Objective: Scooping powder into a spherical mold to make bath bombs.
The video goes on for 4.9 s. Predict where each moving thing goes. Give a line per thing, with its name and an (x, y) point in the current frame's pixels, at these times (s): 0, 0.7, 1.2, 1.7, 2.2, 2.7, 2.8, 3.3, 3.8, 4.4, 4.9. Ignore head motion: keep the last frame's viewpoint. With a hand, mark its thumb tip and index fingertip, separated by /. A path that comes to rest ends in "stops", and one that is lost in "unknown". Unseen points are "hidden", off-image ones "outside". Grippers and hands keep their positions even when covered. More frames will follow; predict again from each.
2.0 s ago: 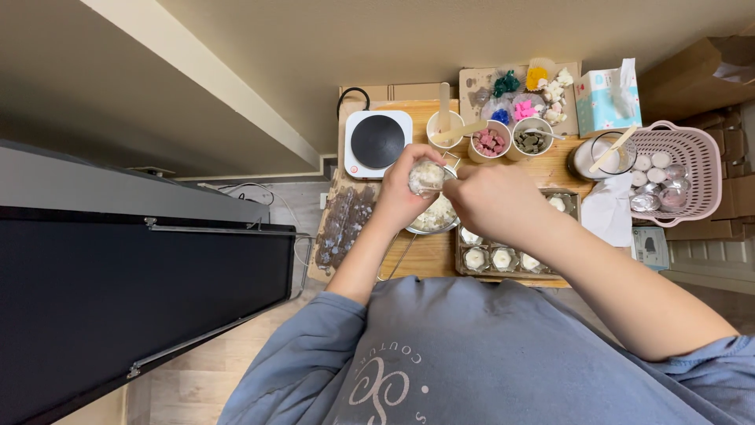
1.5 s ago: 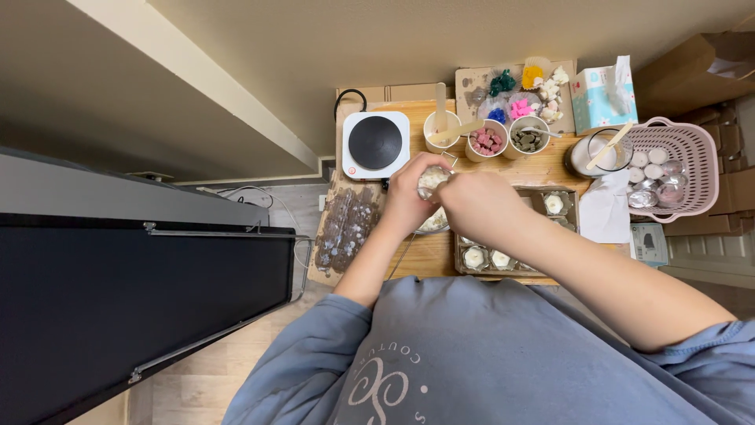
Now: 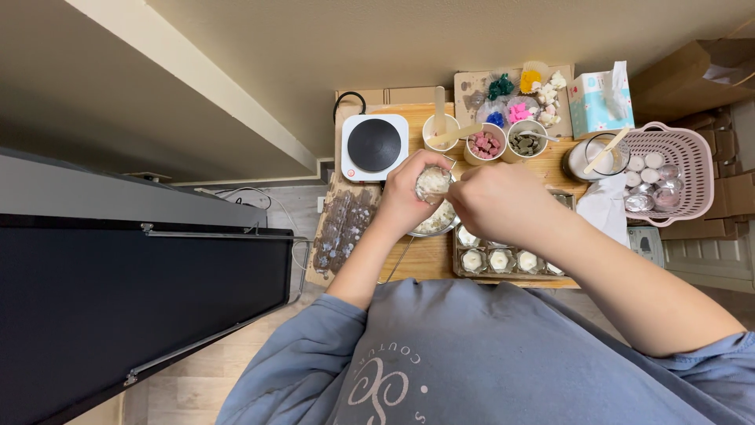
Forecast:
small clear glass candle holder: (433, 183) (432, 184) (425, 170) (423, 177) (429, 180) (427, 185) (423, 183) (429, 182) (435, 190) (425, 185) (423, 189)
flat wooden craft stick: (440, 194) (438, 195) (438, 181) (443, 178) (431, 189) (437, 190) (436, 188) (436, 177) (442, 183) (436, 187) (444, 200)
left hand: (448, 191)/(443, 166) (446, 192)/(444, 167) (427, 184)/(424, 147) (433, 179)/(425, 157) (438, 180)/(424, 160) (439, 192)/(427, 166) (438, 189)/(422, 164) (445, 184)/(429, 162) (445, 198)/(441, 169) (418, 196)/(425, 165) (414, 215)/(416, 191)
right hand: (468, 206)/(470, 205) (453, 207)/(459, 204) (456, 185)/(467, 190) (455, 187)/(470, 195) (442, 200)/(449, 203) (447, 197)/(457, 200) (446, 196)/(453, 198) (452, 194)/(455, 195) (453, 189)/(461, 190) (446, 191)/(448, 193) (454, 205)/(455, 203)

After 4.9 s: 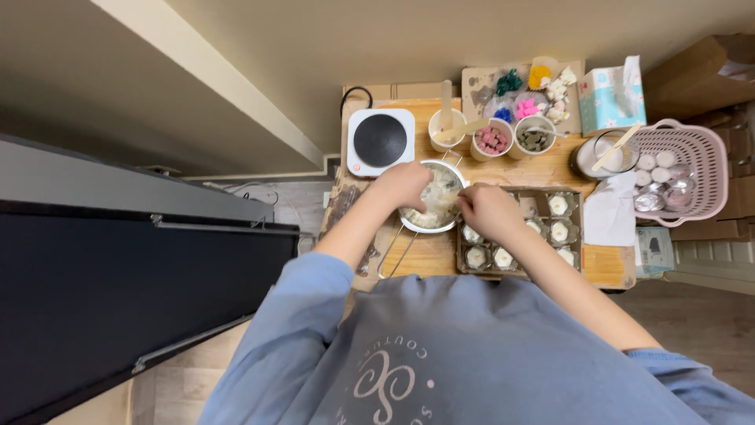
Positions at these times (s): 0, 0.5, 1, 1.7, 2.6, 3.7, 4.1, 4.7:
flat wooden craft stick: (451, 197) (454, 200) (450, 180) (441, 181) (438, 196) stops
left hand: (420, 212)/(423, 188) (421, 197)/(429, 170) (440, 194)/(434, 168) (435, 189)/(435, 165) (436, 194)/(435, 171) (439, 196)/(429, 169) (440, 198)/(427, 169) (447, 193)/(430, 163)
right hand: (461, 202)/(462, 200) (466, 203)/(468, 199) (467, 189)/(471, 187) (457, 201)/(457, 191) (447, 205)/(449, 210) (445, 199)/(438, 209) (444, 201)/(436, 209) (450, 197)/(443, 203)

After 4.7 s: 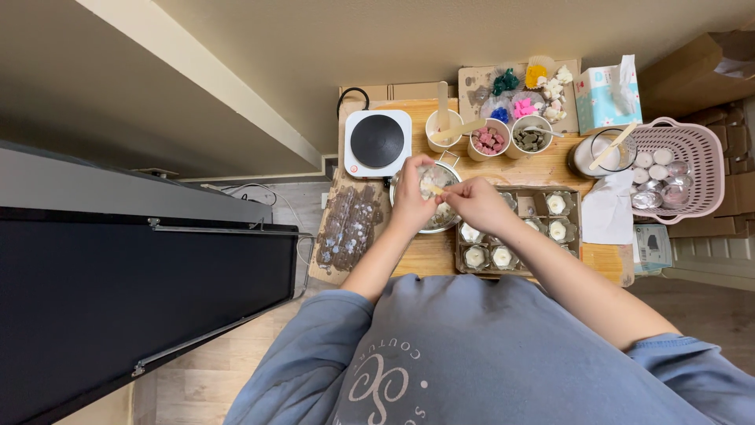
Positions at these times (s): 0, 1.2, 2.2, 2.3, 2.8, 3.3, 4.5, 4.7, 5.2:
flat wooden craft stick: (438, 190) hidden (442, 180) (441, 182) (439, 177) (445, 185) (434, 172) (433, 175) (437, 180)
left hand: (445, 193)/(428, 163) (430, 190)/(438, 168) (437, 181)/(424, 155) (438, 182)/(427, 148) (443, 179)/(429, 151) (435, 191)/(437, 166) (437, 171)/(421, 154) (435, 173)/(419, 154) (445, 183)/(432, 166)
right hand: (448, 196)/(442, 202) (448, 196)/(452, 201) (453, 188)/(458, 196) (450, 189)/(456, 198) (450, 181)/(444, 193) (451, 195)/(458, 202) (445, 187)/(452, 191) (445, 190)/(454, 191) (454, 204)/(457, 202)

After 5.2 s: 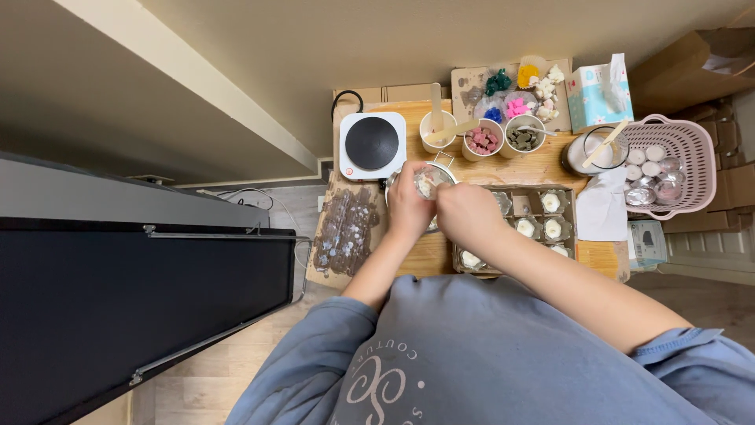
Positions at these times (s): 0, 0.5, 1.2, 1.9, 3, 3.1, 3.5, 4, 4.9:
small clear glass candle holder: (427, 183) (424, 174) (424, 172) (424, 171) (427, 168) (427, 169) (429, 171) (428, 169) (432, 174)
flat wooden craft stick: (431, 182) (436, 167) (430, 171) (431, 170) (431, 166) (432, 168) (433, 170) stops
left hand: (438, 185)/(424, 168) (439, 178)/(422, 159) (439, 175)/(423, 158) (441, 172)/(423, 158) (444, 170)/(424, 154) (446, 172)/(425, 155) (446, 176)/(428, 158) (444, 174)/(426, 156) (445, 180)/(431, 158)
right hand: (448, 206)/(451, 203) (450, 180)/(456, 183) (448, 191)/(452, 188) (450, 190)/(455, 189) (449, 186)/(455, 187) (452, 189)/(456, 188) (450, 189)/(457, 189) (449, 184)/(462, 187) (457, 190)/(458, 188)

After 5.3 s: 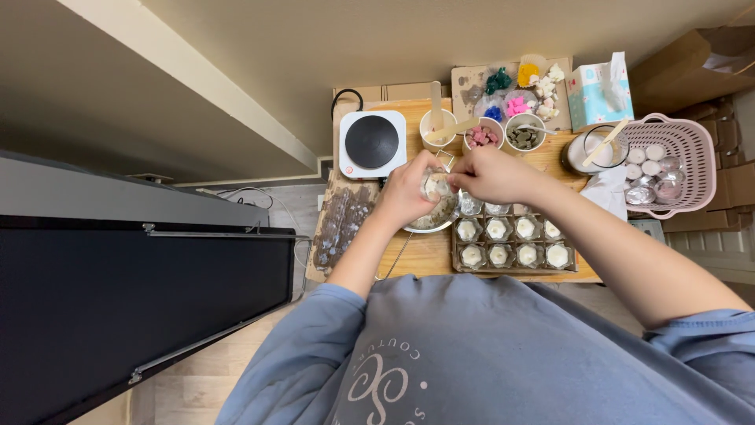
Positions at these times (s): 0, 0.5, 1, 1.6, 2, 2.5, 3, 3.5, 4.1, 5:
small clear glass candle holder: (435, 185) (428, 181) (419, 194) (419, 200) (421, 200) (417, 200) (413, 194) (407, 189) (418, 190) (420, 186)
flat wooden craft stick: (441, 176) (439, 181) (427, 201) (426, 206) (426, 204) (423, 200) (427, 200) (433, 190) stops
left hand: (439, 193)/(436, 166) (416, 192)/(427, 164) (404, 212)/(421, 182) (402, 205)/(425, 190) (405, 205)/(426, 187) (406, 214)/(424, 187) (406, 210)/(416, 180) (404, 204)/(412, 175) (409, 205)/(427, 177) (429, 200)/(421, 176)
right hand: (452, 181)/(457, 191) (451, 187)/(446, 191) (437, 200)/(432, 209) (436, 209)/(432, 218) (438, 208)/(434, 216) (435, 209)/(432, 214) (436, 214)/(442, 213) (443, 199)/(443, 199) (438, 197)/(438, 197) (442, 207)/(446, 200)

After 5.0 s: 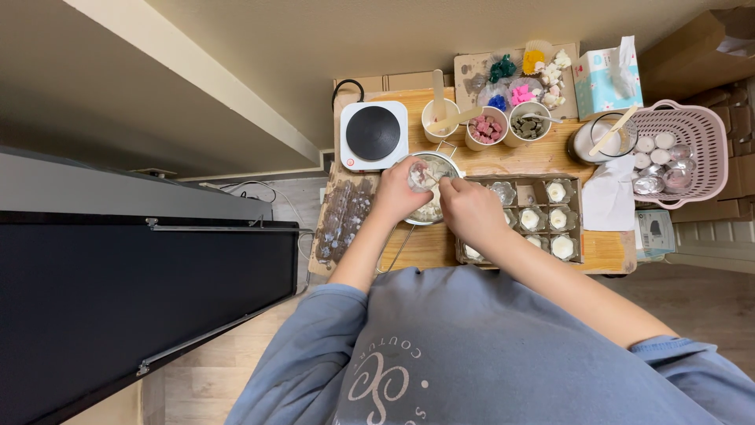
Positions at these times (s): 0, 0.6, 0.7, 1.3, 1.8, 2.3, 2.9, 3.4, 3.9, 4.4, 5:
left hand: (431, 190)/(423, 166) (440, 188)/(431, 168) (437, 189)/(429, 169) (426, 191)/(423, 165) (428, 191)/(424, 167) (443, 180)/(436, 158) (444, 188)/(438, 165) (434, 187)/(435, 168) (441, 183)/(433, 152) (448, 186)/(436, 161) (448, 182)/(441, 158)
right hand: (444, 197)/(448, 190) (442, 201)/(449, 198) (445, 201)/(450, 197) (438, 200)/(441, 193) (440, 200)/(443, 193) (447, 188)/(451, 185) (449, 202)/(451, 195) (444, 192)/(444, 194) (455, 180)/(461, 183) stops

